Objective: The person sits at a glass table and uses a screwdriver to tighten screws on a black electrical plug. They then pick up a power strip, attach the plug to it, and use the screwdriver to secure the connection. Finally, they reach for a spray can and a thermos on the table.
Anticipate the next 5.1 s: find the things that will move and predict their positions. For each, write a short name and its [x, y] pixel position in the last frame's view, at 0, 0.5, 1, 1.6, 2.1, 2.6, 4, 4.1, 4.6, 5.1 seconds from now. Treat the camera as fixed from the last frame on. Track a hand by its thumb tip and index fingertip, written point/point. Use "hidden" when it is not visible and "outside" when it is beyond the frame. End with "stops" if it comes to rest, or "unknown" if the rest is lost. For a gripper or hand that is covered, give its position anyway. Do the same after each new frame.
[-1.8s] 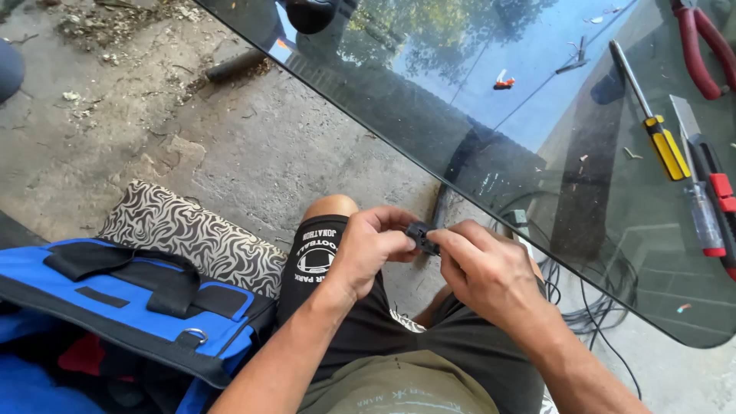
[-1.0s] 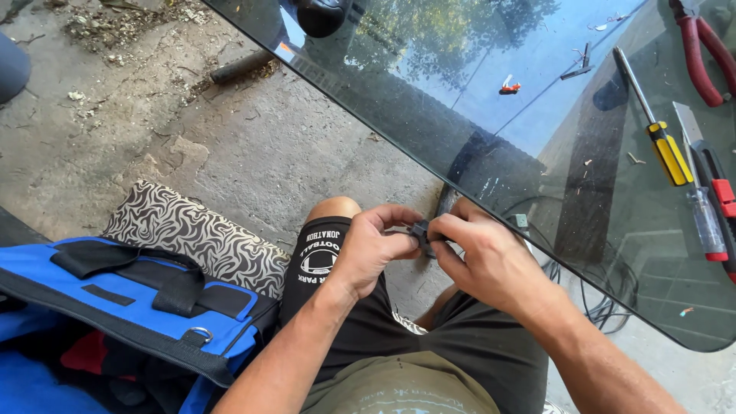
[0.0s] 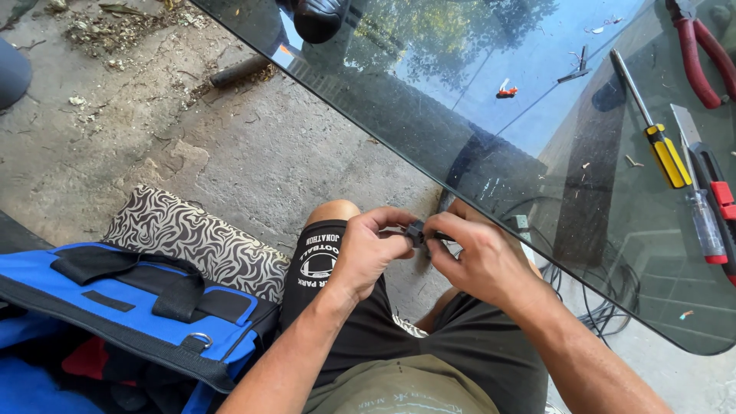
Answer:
black electrical plug with cord: [414, 231] [410, 230] [413, 245] [424, 248] [434, 249] [438, 248] [440, 247] [442, 248] [453, 251] [456, 252]
left hand: [414, 241]/[416, 218] [407, 241]/[410, 220] [409, 257]/[411, 231] [420, 258]/[419, 230] [428, 257]/[427, 232] [427, 255]/[429, 232] [431, 255]/[434, 233] [433, 257]/[437, 235] [442, 259]/[443, 236] [444, 259]/[445, 235]
right hand: [426, 244]/[418, 231] [429, 241]/[421, 231] [426, 252]/[428, 258] [436, 264]/[434, 260] [446, 263]/[447, 259] [449, 256]/[450, 256] [456, 261]/[450, 255] [457, 261]/[453, 259] [463, 263]/[482, 258] [466, 264]/[480, 262]

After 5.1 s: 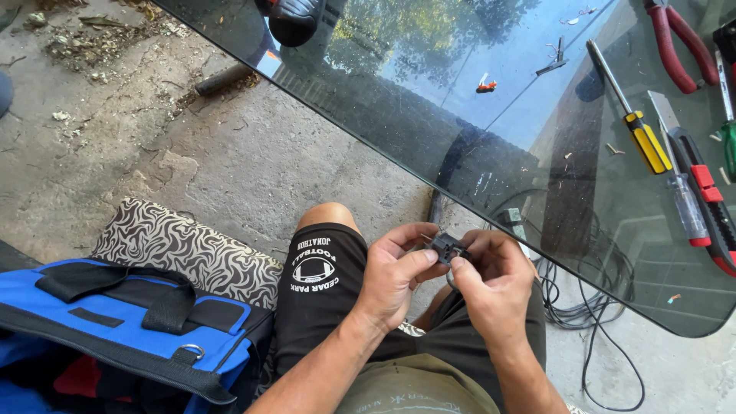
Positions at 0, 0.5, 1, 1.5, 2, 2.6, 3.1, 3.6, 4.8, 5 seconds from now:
black electrical plug with cord: [446, 247] [449, 248] [443, 247] [456, 255] [457, 259] [458, 260] [452, 248] [442, 248] [431, 242] [432, 242]
left hand: [435, 254]/[435, 231] [440, 257]/[439, 233] [436, 256]/[431, 233] [448, 267]/[443, 244] [448, 271]/[445, 248] [448, 270]/[450, 253] [450, 258]/[440, 221] [442, 269]/[433, 219] [432, 250]/[428, 213] [433, 249]/[429, 213]
right hand: [457, 258]/[470, 256] [457, 257]/[465, 260] [456, 263]/[455, 257] [463, 265]/[481, 265] [467, 277]/[482, 265] [462, 271]/[472, 254] [459, 267]/[471, 254] [447, 265]/[461, 261] [434, 260]/[449, 252] [435, 260]/[451, 253]

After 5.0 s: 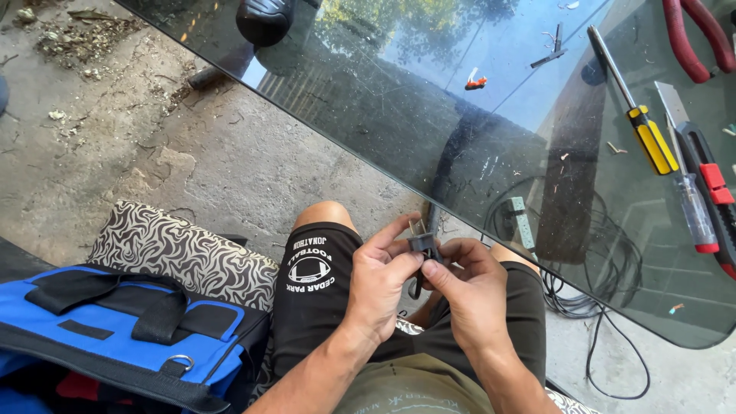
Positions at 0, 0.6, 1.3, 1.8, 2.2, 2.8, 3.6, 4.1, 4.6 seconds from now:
black electrical plug with cord: [422, 246] [419, 247] [432, 246] [433, 240] [440, 246] [432, 243] [419, 244] [417, 244] [405, 233]
left hand: [423, 254]/[419, 216] [416, 259]/[417, 216] [421, 258]/[425, 213] [428, 254]/[422, 215] [437, 267]/[435, 214] [439, 270]/[426, 215] [419, 276]/[416, 223] [410, 260]/[401, 219] [403, 251]/[394, 204]
right hand: [425, 265]/[442, 256] [420, 268]/[437, 259] [431, 263]/[449, 255] [437, 259]/[448, 245] [442, 263]/[457, 255] [436, 261]/[450, 253] [436, 271]/[421, 259] [419, 283]/[435, 254] [430, 272]/[432, 262]

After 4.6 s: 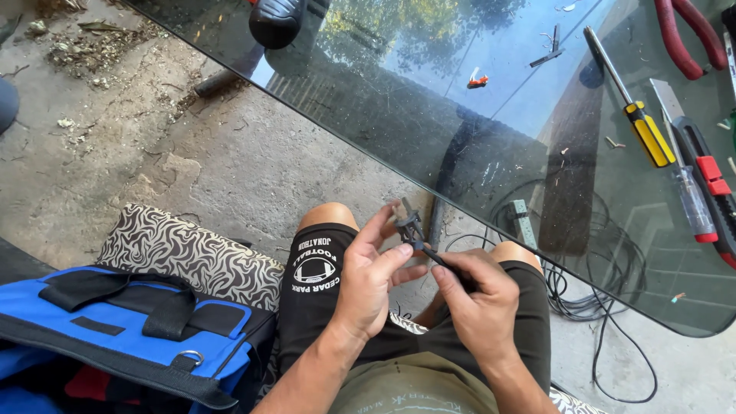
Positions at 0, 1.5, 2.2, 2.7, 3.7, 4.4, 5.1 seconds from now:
black electrical plug with cord: [411, 230] [415, 263] [424, 267] [430, 269] [432, 265] [438, 270] [435, 278]
left hand: [409, 247]/[400, 202] [413, 272]/[413, 229] [424, 276]/[420, 238] [427, 282]/[425, 235] [430, 291]/[434, 229] [445, 295]/[450, 243] [438, 293]/[447, 251]
right hand: [436, 268]/[438, 257] [426, 281]/[430, 273] [443, 281]/[439, 270] [443, 285]/[445, 272] [443, 281]/[451, 278] [451, 282]/[450, 276] [448, 291]/[457, 281]

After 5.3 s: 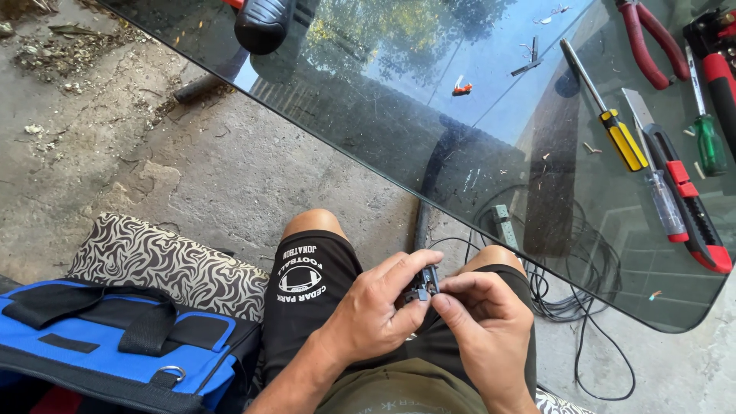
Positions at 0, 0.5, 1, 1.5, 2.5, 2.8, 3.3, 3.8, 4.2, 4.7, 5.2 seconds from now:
black electrical plug with cord: [422, 285] [421, 290] [415, 292] [440, 215] [452, 212] stops
yellow-handled screwdriver: [605, 112] [605, 112] [605, 112] [605, 110] [635, 231] [633, 227] [622, 223] [616, 224] [581, 223] [562, 221] [533, 217]
left hand: [423, 300]/[438, 256] [432, 301]/[435, 258] [419, 300]/[430, 255] [439, 238]/[460, 180] [445, 232]/[472, 187] stops
right hand: [437, 298]/[448, 287] [449, 304]/[452, 301] [515, 288]/[526, 289] [601, 132]/[622, 113] [675, 263]/[639, 233] [677, 255]/[631, 230] [669, 254]/[625, 230] [632, 226]/[646, 216] [648, 211]/[649, 242] [636, 207]/[639, 248] [630, 227]/[610, 242]

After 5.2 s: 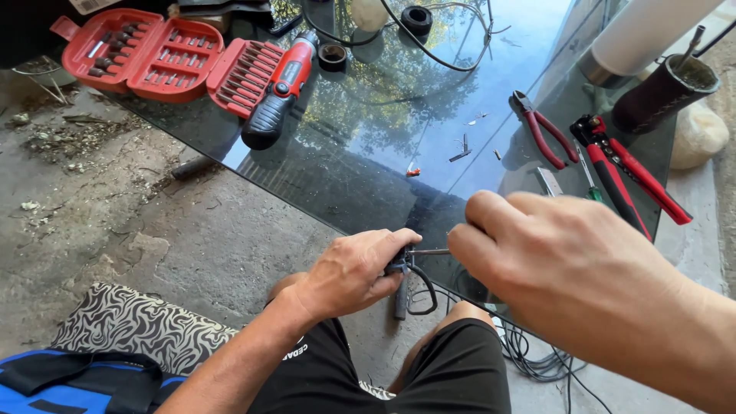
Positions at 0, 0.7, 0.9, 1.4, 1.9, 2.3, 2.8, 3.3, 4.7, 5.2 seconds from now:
yellow-handled screwdriver: [444, 251] [425, 251] [426, 250] [425, 258] [478, 222] [582, 184] [541, 204] stops
clear-handled tester screwdriver with red cap: hidden hidden hidden hidden hidden [568, 222] [568, 222] [570, 235] [461, 252] [445, 248]
left hand: [398, 276]/[415, 239] [400, 278]/[416, 240] [396, 279]/[416, 241] [399, 277]/[418, 239] [398, 276]/[420, 235] [399, 275]/[419, 236] [409, 271]/[421, 233] [410, 264]/[420, 230] [403, 272]/[424, 234] [403, 272]/[424, 234]
right hand: [506, 255]/[493, 265] [474, 245]/[479, 263] [477, 240]/[478, 264] [452, 270]/[473, 289] [503, 240]/[502, 218] [587, 204]/[589, 184] [561, 236]/[572, 226] [564, 261]/[574, 238] [506, 252]/[477, 242] [497, 249]/[474, 246]

